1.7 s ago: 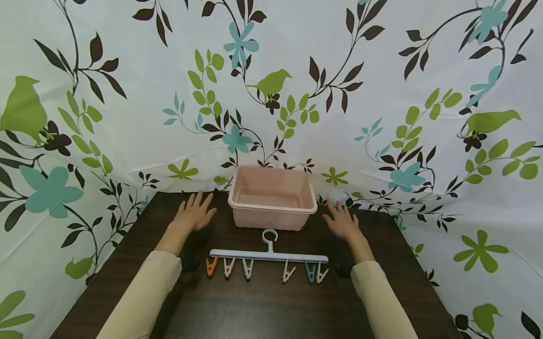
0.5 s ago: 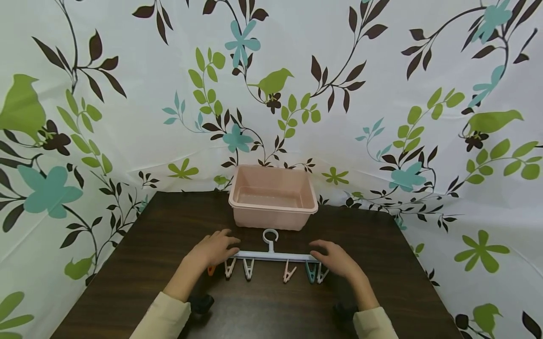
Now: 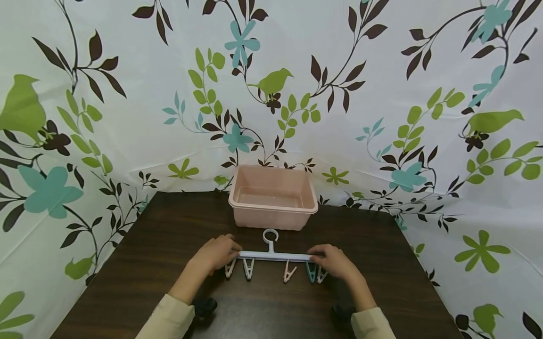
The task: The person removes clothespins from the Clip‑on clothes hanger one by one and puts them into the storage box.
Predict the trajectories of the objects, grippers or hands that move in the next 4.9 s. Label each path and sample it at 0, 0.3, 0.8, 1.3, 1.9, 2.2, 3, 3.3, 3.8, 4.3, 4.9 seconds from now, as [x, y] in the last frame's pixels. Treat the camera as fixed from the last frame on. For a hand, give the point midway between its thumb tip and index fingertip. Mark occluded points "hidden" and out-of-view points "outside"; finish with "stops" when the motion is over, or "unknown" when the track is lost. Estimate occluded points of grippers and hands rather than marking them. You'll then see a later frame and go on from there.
light blue clip-on hanger: [271, 255] [271, 256] [271, 256] [271, 256] [272, 256] [272, 256] [273, 251] [273, 250] [273, 246] [272, 244] [273, 239]
white clothespin: [321, 276] [321, 276] [321, 276] [321, 276] [321, 276] [325, 275] [324, 270] [324, 268] [324, 263] [324, 260] [324, 253]
teal clothespin: [311, 273] [311, 273] [311, 273] [311, 273] [311, 273] [313, 273] [311, 267] [310, 264] [309, 258] [309, 255] [310, 248]
pink clothespin: [288, 273] [288, 273] [288, 273] [288, 273] [288, 273] [290, 274] [292, 269] [291, 265] [292, 259] [292, 255] [293, 249]
left hand: [236, 257] [236, 258] [238, 259] [236, 260] [238, 261] [237, 263] [245, 257] [245, 257] [245, 254] [244, 253] [249, 244]
right hand: [308, 261] [307, 261] [309, 262] [308, 264] [311, 262] [311, 261] [312, 258] [313, 256] [314, 251] [314, 249] [316, 244]

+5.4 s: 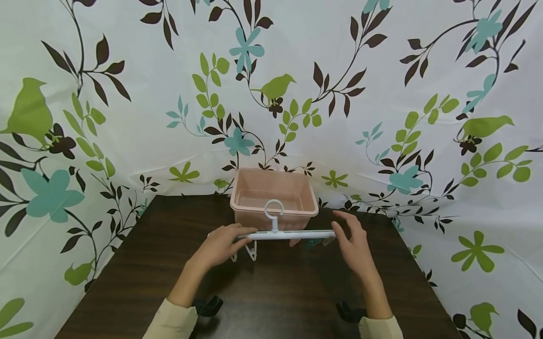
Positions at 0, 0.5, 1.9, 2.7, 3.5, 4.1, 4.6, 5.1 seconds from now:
light blue clip-on hanger: [276, 234] [278, 226] [269, 214] [267, 213] [266, 214] [263, 216] stops
white clothespin: [328, 241] [333, 229] [334, 216] [336, 212] [338, 213] stops
teal clothespin: [313, 242] [317, 232] [310, 219] [308, 218] [309, 220] [305, 222] stops
pink clothespin: [294, 242] [298, 232] [290, 219] [289, 216] [289, 217] [286, 219] stops
left hand: [251, 240] [253, 232] [241, 222] [238, 222] [238, 222] [234, 223] stops
right hand: [333, 219] [345, 216] [330, 219] [335, 215] [342, 218] stops

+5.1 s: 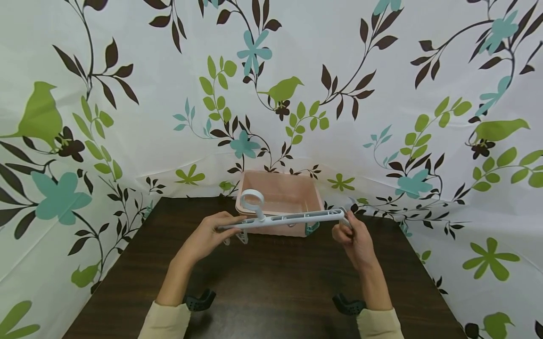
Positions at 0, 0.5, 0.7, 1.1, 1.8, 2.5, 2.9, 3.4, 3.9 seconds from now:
light blue clip-on hanger: [268, 220] [266, 219] [267, 219] [265, 217] [263, 215] [261, 215] stops
white clothespin: [345, 221] [346, 220] [345, 220] [343, 216] [319, 197] [295, 190] [290, 192] hidden hidden
teal clothespin: [311, 228] [309, 226] [309, 225] [306, 224] [304, 223] [301, 222] stops
pink clothespin: [291, 225] [289, 223] [289, 222] [288, 221] [285, 220] [283, 219] stops
left hand: [239, 228] [237, 226] [237, 226] [235, 224] [234, 225] [230, 225] stops
right hand: [351, 226] [352, 227] [350, 227] [344, 215] [320, 195] [294, 193] [286, 193] [285, 191] [291, 193]

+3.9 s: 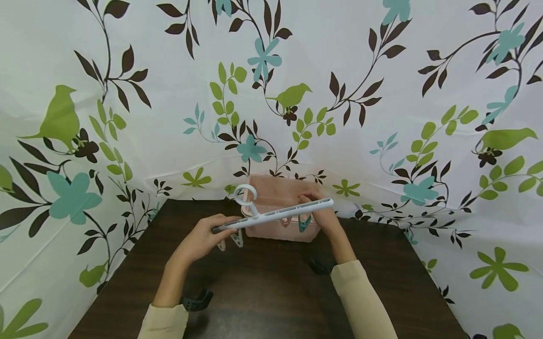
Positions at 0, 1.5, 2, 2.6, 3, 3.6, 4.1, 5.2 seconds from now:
teal clothespin: [304, 223] [306, 223] [305, 223] [305, 222] [305, 222] [308, 222] [310, 223] [315, 225]
right hand: [297, 197] [301, 226] [300, 228] [302, 227] [303, 227] [307, 223] [309, 221] [315, 223]

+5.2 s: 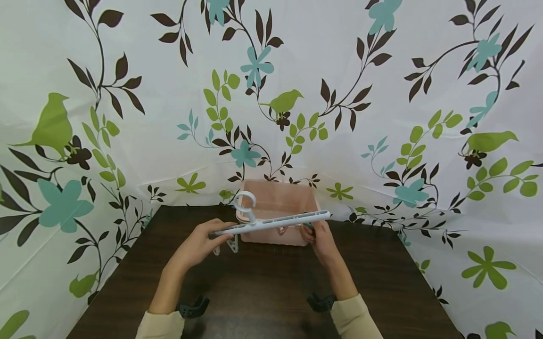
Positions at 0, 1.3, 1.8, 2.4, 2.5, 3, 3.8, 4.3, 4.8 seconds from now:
light blue clip-on hanger: [262, 224] [257, 221] [257, 218] [258, 215] stops
teal clothespin: [309, 228] [304, 223] [303, 220] [303, 218] [303, 218] [302, 218] [301, 213] [299, 213] [285, 198]
pink clothespin: [282, 230] [277, 227] [276, 224] [277, 221] [277, 221] [274, 224] stops
left hand: [231, 235] [225, 231] [225, 227] [224, 224] stops
right hand: [309, 226] [306, 222] [306, 218] [308, 217] [309, 216] [307, 219] [299, 215] [291, 209] [286, 207]

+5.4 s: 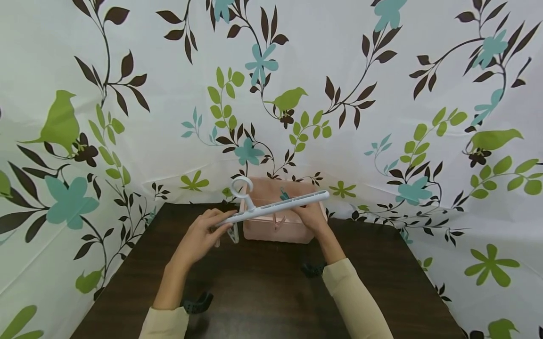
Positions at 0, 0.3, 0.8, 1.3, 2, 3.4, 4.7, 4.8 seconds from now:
right hand: [284, 206] [283, 202] [283, 199] [283, 197] [282, 206] [272, 226] stops

